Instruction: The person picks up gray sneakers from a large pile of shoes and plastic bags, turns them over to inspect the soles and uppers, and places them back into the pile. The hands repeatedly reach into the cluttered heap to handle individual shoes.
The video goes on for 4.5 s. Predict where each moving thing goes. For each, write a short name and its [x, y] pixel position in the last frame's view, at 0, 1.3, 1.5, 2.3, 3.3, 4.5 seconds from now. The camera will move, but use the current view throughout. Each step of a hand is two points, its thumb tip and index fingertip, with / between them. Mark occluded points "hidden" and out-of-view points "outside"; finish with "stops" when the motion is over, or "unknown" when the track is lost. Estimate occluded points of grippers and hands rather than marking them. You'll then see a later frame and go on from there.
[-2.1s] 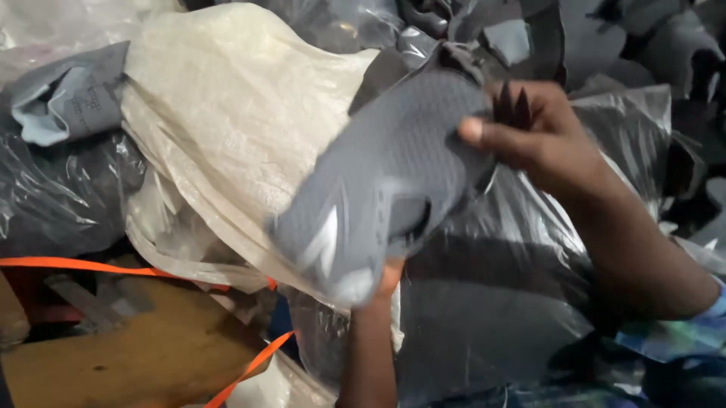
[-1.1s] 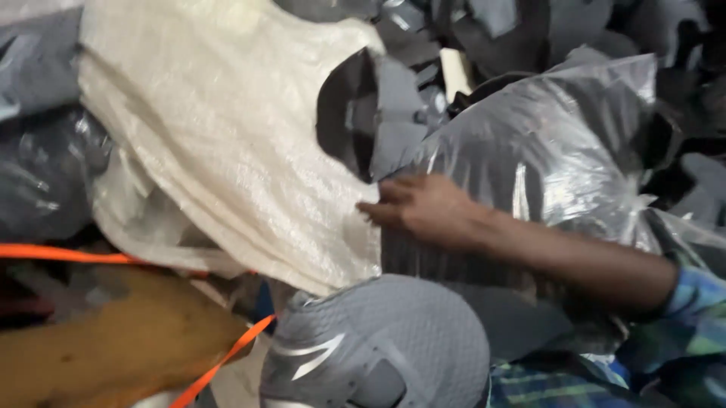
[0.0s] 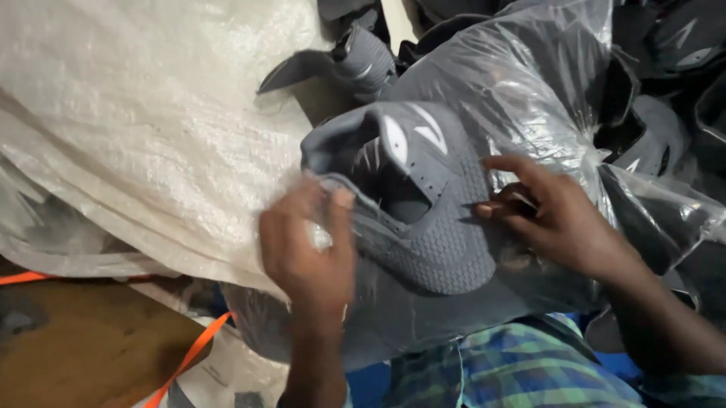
gray sneaker upper: [403, 198] [403, 199] [406, 201] [406, 193] [405, 198] [397, 185]
metal thread snips: [507, 206] [442, 220] [454, 225] [426, 236] [417, 238] [412, 242]
left hand: [348, 197]/[318, 187] [424, 243]/[417, 247] [416, 245]/[409, 248] [392, 255]/[381, 234] [390, 276]/[385, 275] [383, 212]/[374, 226]
right hand: [502, 216]/[484, 163] [459, 242]/[449, 214] [468, 251]/[461, 217] [460, 258]/[454, 229] [445, 257]/[425, 230] [443, 259]/[425, 231]

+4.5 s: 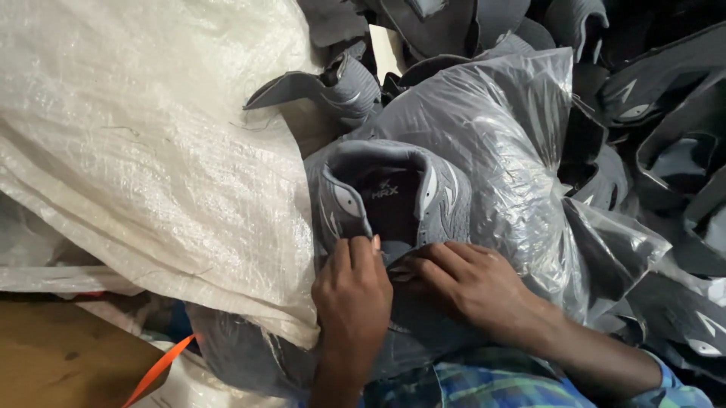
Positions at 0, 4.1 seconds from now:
gray sneaker upper: [391, 215] [358, 193]
left hand: [377, 242]/[368, 256] [271, 253]/[264, 266]
right hand: [433, 291]/[416, 262] [411, 236]/[392, 215]

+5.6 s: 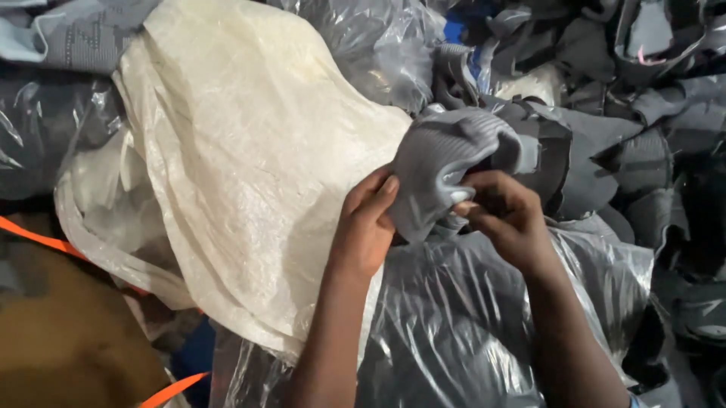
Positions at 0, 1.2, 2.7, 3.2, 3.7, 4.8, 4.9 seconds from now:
gray sneaker upper: [451, 164] [420, 153] [407, 166] [411, 166] [426, 159] [400, 143] [396, 134]
metal thread snips: hidden [475, 196] [501, 159] [467, 195] [530, 183] [473, 191] [510, 189]
left hand: [386, 180]/[405, 166] [444, 205]/[410, 153] [466, 231]/[419, 156] [459, 234]/[419, 160] [467, 252]/[468, 193] [375, 177]/[386, 176] [391, 177]/[402, 181]
right hand: [457, 214]/[457, 196] [457, 200]/[459, 170] [506, 174]/[515, 172] [451, 201]/[467, 181] [521, 167]/[513, 134] [464, 207]/[460, 174] [472, 186]/[468, 161]

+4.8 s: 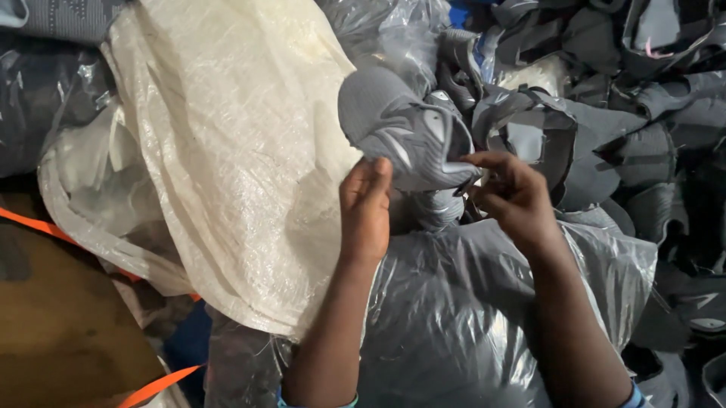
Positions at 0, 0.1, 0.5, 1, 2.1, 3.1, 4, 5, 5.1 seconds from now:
gray sneaker upper: [406, 130] [402, 121] [433, 135] [427, 164] [446, 177] [439, 166] [429, 155] [400, 194] [395, 198]
metal thread snips: [479, 184] [518, 184] [512, 184] [478, 194] [492, 203] [521, 185] [509, 190] [474, 188] [468, 188]
left hand: [379, 166]/[390, 165] [395, 167]/[407, 170] [438, 187]/[438, 168] [405, 176]/[405, 193] [448, 211]/[451, 189] [367, 170]/[373, 159] [400, 182]/[400, 152] [437, 215]/[395, 190] [435, 215]/[396, 195]
right hand: [469, 200]/[467, 166] [479, 178]/[476, 153] [470, 178]/[473, 158] [452, 200]/[463, 154] [467, 203]/[478, 189] [494, 174]/[495, 170] [470, 197]/[497, 126] [450, 204]/[442, 159] [445, 208]/[435, 163]

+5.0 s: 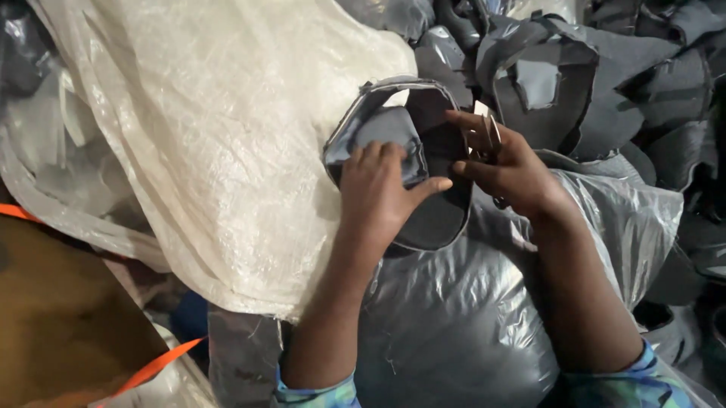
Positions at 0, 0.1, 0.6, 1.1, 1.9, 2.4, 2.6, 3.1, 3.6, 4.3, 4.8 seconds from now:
gray sneaker upper: [403, 159] [397, 163] [395, 168] [387, 159] [385, 161] [398, 158] [449, 119] [463, 94] [437, 107] [445, 110] [428, 109]
metal thread snips: [488, 147] [480, 148] [463, 146] [421, 172] [421, 192] [457, 132] [549, 108] [562, 129] [511, 146] [495, 146] [479, 140]
left hand: [445, 180]/[397, 154] [443, 180]/[398, 160] [406, 156]/[387, 159] [406, 152]/[388, 158] [407, 148]/[393, 157] [387, 133]/[377, 142] [294, 124]/[289, 128] [396, 153]/[385, 109] [366, 140]/[417, 143] [411, 179]/[407, 130] [406, 177]/[401, 127]
right hand: [459, 167]/[450, 115] [454, 172]/[441, 120] [448, 167]/[452, 126] [422, 184]/[435, 168] [406, 196]/[409, 180] [435, 152]/[433, 144] [511, 118]/[511, 112] [545, 118]/[553, 104] [497, 137]/[495, 152] [485, 153]/[508, 164] [476, 162]/[475, 125]

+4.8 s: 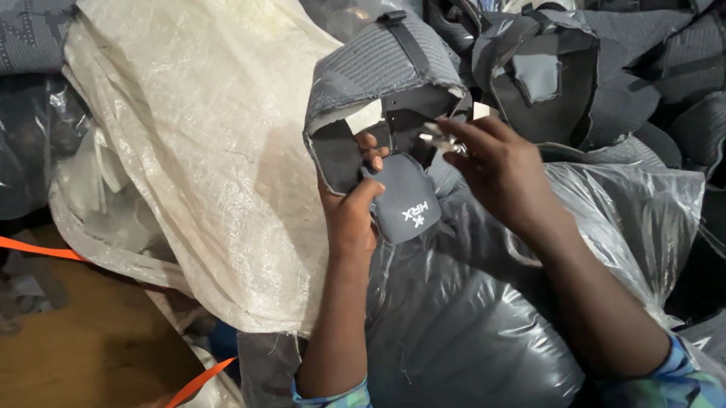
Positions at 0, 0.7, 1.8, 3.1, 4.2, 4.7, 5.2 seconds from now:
gray sneaker upper: [388, 119] [431, 130] [428, 131] hidden hidden hidden hidden
clear plastic bag of dark pieces: [488, 289] [488, 289] [488, 289] [488, 289] [442, 292] [506, 311] [504, 306]
left hand: [380, 186]/[366, 140] [400, 197]/[377, 112] [345, 143]/[368, 135] [325, 129]/[343, 101] outside/[304, 365] outside/[303, 404] [333, 365]/[331, 355]
right hand: [444, 162]/[436, 127] [444, 159]/[450, 149] [466, 128]/[472, 118] [587, 276]/[622, 254] [562, 191]/[576, 191] unknown

